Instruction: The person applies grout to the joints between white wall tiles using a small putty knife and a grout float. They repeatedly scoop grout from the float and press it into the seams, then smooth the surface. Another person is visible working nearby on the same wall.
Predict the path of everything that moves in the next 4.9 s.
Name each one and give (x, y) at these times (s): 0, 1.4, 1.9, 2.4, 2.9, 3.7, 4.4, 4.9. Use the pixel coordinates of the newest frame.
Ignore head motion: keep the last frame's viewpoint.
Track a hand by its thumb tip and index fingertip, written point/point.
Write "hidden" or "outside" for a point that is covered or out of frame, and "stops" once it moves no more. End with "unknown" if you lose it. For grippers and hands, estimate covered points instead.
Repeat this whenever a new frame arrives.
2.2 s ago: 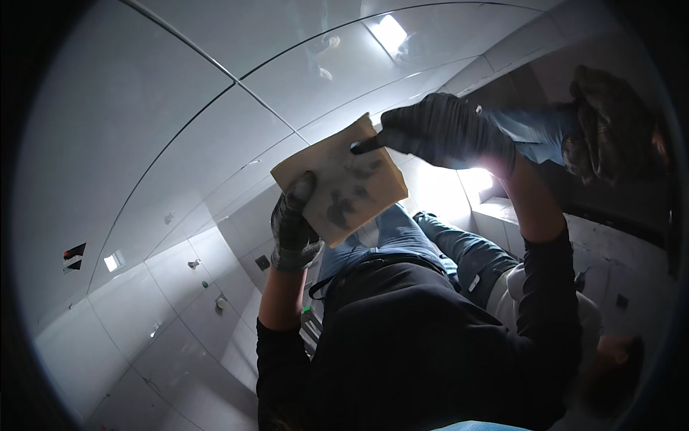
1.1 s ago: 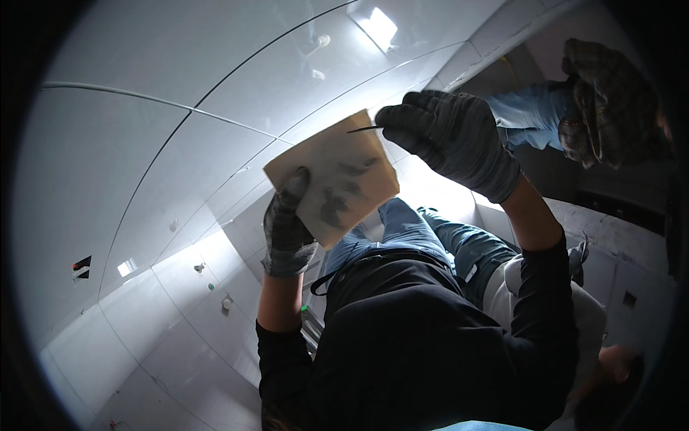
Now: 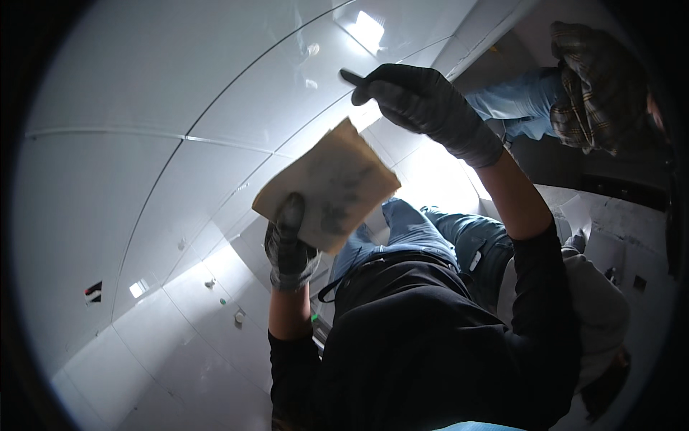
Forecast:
stained yellow sponge pad: (327, 186) (417, 113) (432, 103) (456, 110) (432, 120) (445, 95) (426, 93) (422, 94)
slim metal grout knife: (371, 89) (458, 89) (504, 85) (495, 102) (510, 94) hidden outside outside
left hand: (284, 206)/(296, 181) (400, 89)/(408, 91) (420, 105)/(418, 95) (448, 91)/(440, 95) (424, 110)/(421, 112) (439, 84)/(440, 92) (418, 85)/(418, 88) (414, 85)/(412, 88)
right hand: (374, 105)/(359, 103) (467, 89)/(467, 91) (507, 87)/(502, 89) (494, 96)/(498, 95) (513, 97)/(512, 97) unknown

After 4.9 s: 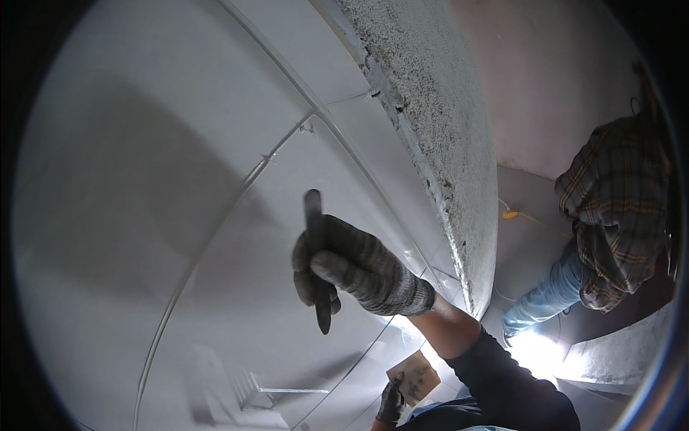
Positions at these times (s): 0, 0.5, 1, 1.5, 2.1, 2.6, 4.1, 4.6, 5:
stained yellow sponge pad: (415, 378) (411, 379) (411, 383) (410, 386) (412, 387) (411, 387) (424, 381) (424, 383) (430, 380)
slim metal grout knife: (318, 261) (328, 193) (319, 178) (312, 177) (307, 180) (324, 142) (357, 139) (355, 142) (369, 146)
left hand: (400, 375)/(406, 371) (397, 376)/(405, 373) (397, 379)/(406, 376) (396, 382)/(403, 378) (397, 382)/(404, 378) (400, 380)/(408, 377) (408, 378)/(414, 374) (408, 380)/(415, 377) (414, 379)/(420, 374)
right hand: (320, 250)/(300, 264) (333, 158)/(308, 185) (326, 138)/(292, 165) (319, 131)/(281, 170) (314, 126)/(277, 162) (337, 85)/(295, 117) (365, 79)/(321, 110) (365, 82)/(327, 132) (379, 91)/(336, 131)

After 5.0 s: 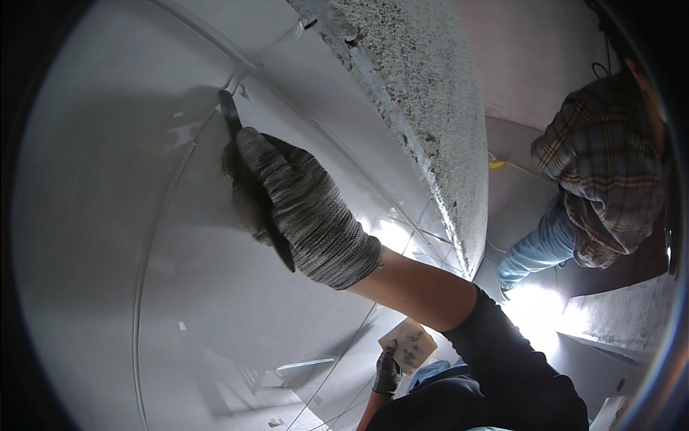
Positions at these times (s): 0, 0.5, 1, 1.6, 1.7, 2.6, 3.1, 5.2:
slim metal grout knife: (253, 182) (261, 164) (256, 160) (257, 163) (253, 166) (247, 181) (255, 190) (258, 196)
right hand: (252, 131)/(228, 175) (258, 110)/(230, 145) (258, 103)/(227, 142) (260, 103)/(228, 144) (254, 108)/(226, 148) (245, 127)/(220, 168) (255, 135)/(237, 179) (253, 141)/(233, 176)

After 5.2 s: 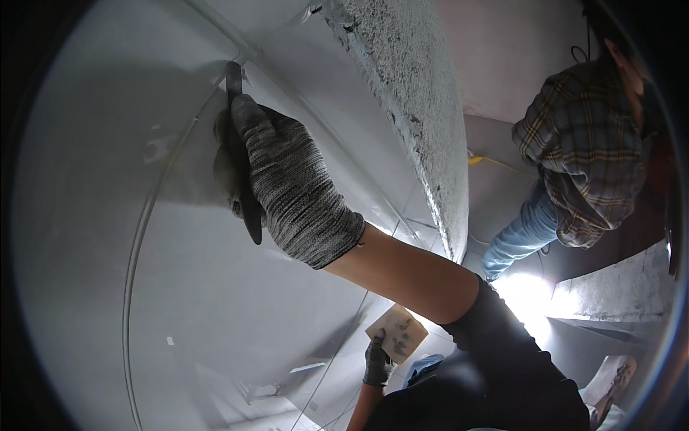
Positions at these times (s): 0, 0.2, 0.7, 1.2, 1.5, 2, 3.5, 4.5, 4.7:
stained yellow sponge pad: (397, 333) (397, 334) (396, 335) (392, 334) (394, 333) (394, 334) (401, 354) (382, 316) (384, 324)
slim metal grout knife: (242, 155) (243, 152) (241, 140) (251, 148) (260, 133) (252, 143) hidden (408, 306) (415, 307)
left hand: (380, 332)/(387, 327) (379, 332)/(387, 328) (379, 333)/(386, 329) (375, 333)/(383, 328) (376, 333)/(383, 329) (377, 333)/(384, 329) (373, 334)/(382, 330) (350, 325)/(377, 303) (350, 328)/(384, 307)
right hand: (239, 96)/(216, 135) (241, 90)/(217, 128) (242, 80)/(215, 118) (251, 92)/(226, 129) (263, 81)/(234, 109) (256, 90)/(231, 128) (197, 348)/(198, 352) (411, 310)/(398, 302) (422, 310)/(402, 305)

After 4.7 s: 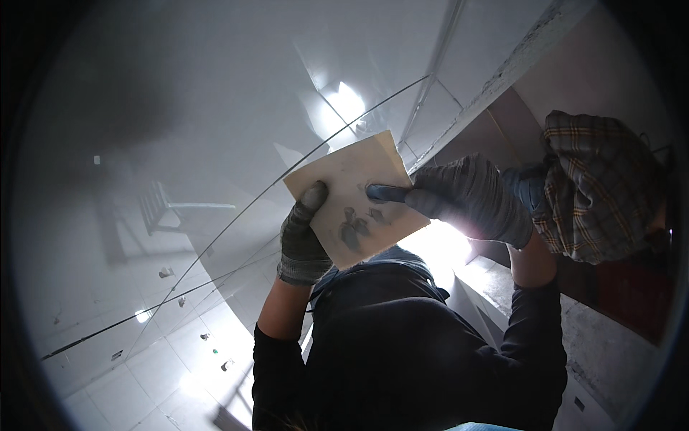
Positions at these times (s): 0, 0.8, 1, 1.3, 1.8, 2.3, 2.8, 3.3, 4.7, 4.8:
stained yellow sponge pad: (356, 198) (319, 234) (318, 259) (300, 277) (249, 322) (236, 343) (243, 346) (241, 348) (267, 307) (270, 302)
slim metal grout knife: (405, 195) (373, 213) (344, 225) (352, 176) (258, 299) (237, 324) (240, 327) (244, 330) (151, 7) hidden
left hand: (312, 186)/(360, 175) (281, 245)/(302, 217) (284, 264)/(308, 232) (271, 287)/(293, 251) (230, 332)/(247, 302) (221, 350)/(234, 321) (241, 355)/(245, 328) (229, 356)/(235, 330) (255, 313)/(273, 292) (242, 309)/(266, 281)
right hand: (412, 202)/(389, 184) (391, 222)/(362, 213) (357, 230)/(348, 217) (351, 203)/(363, 189) (255, 306)/(272, 286) (244, 332)/(238, 314) (244, 331)/(244, 324) (243, 338)/(243, 318) unknown

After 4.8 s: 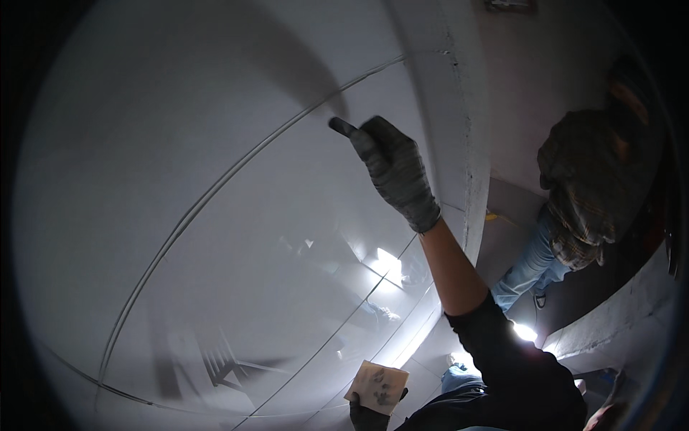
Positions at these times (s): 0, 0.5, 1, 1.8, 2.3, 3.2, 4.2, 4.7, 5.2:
stained yellow sponge pad: (378, 388) hidden hidden hidden hidden (470, 289) (468, 285) (464, 290) hidden
slim metal grout knife: (356, 136) (386, 96) (364, 96) (412, 51) (426, 47) (521, 48) (445, 51) (442, 59) (443, 63)
right hand: (357, 134)/(361, 146) (389, 94)/(390, 104) (358, 96)/(369, 104) (413, 49)/(414, 51) (427, 44)/(427, 51) (522, 48)/(526, 59) (447, 49)/(453, 62) (444, 58)/(447, 65) (442, 62)/(445, 64)

